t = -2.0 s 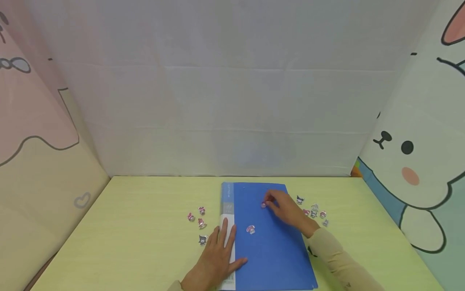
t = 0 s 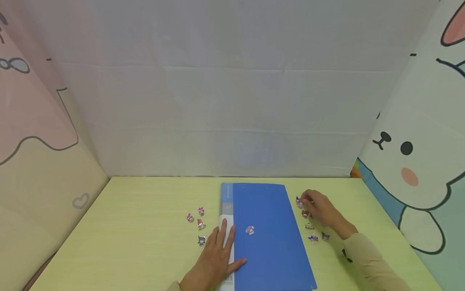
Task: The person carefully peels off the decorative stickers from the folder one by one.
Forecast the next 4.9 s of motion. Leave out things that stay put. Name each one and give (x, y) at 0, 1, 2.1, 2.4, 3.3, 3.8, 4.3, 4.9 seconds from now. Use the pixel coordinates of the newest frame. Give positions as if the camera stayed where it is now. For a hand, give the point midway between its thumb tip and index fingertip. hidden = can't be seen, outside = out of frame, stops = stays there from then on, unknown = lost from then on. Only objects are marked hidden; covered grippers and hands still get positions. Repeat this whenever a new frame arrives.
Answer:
right hand: (301, 200) (306, 204) (291, 206) (287, 207) (270, 216) (263, 222) (256, 226) (251, 230)

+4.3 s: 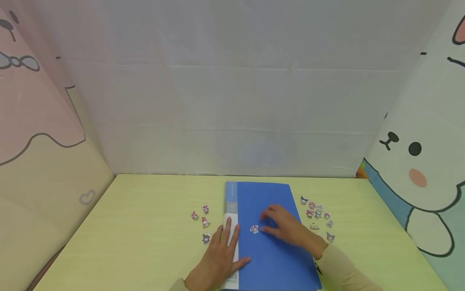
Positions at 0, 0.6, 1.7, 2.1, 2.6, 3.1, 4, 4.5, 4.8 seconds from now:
pink and white cartoon sticker: (254, 229) (255, 229) (259, 230) (265, 231) (272, 233) (280, 236) (302, 245) (316, 253) (322, 255)
right hand: (261, 226) (255, 229) (259, 227) (265, 227) (272, 229) (280, 232) (300, 240) (314, 248) (320, 252)

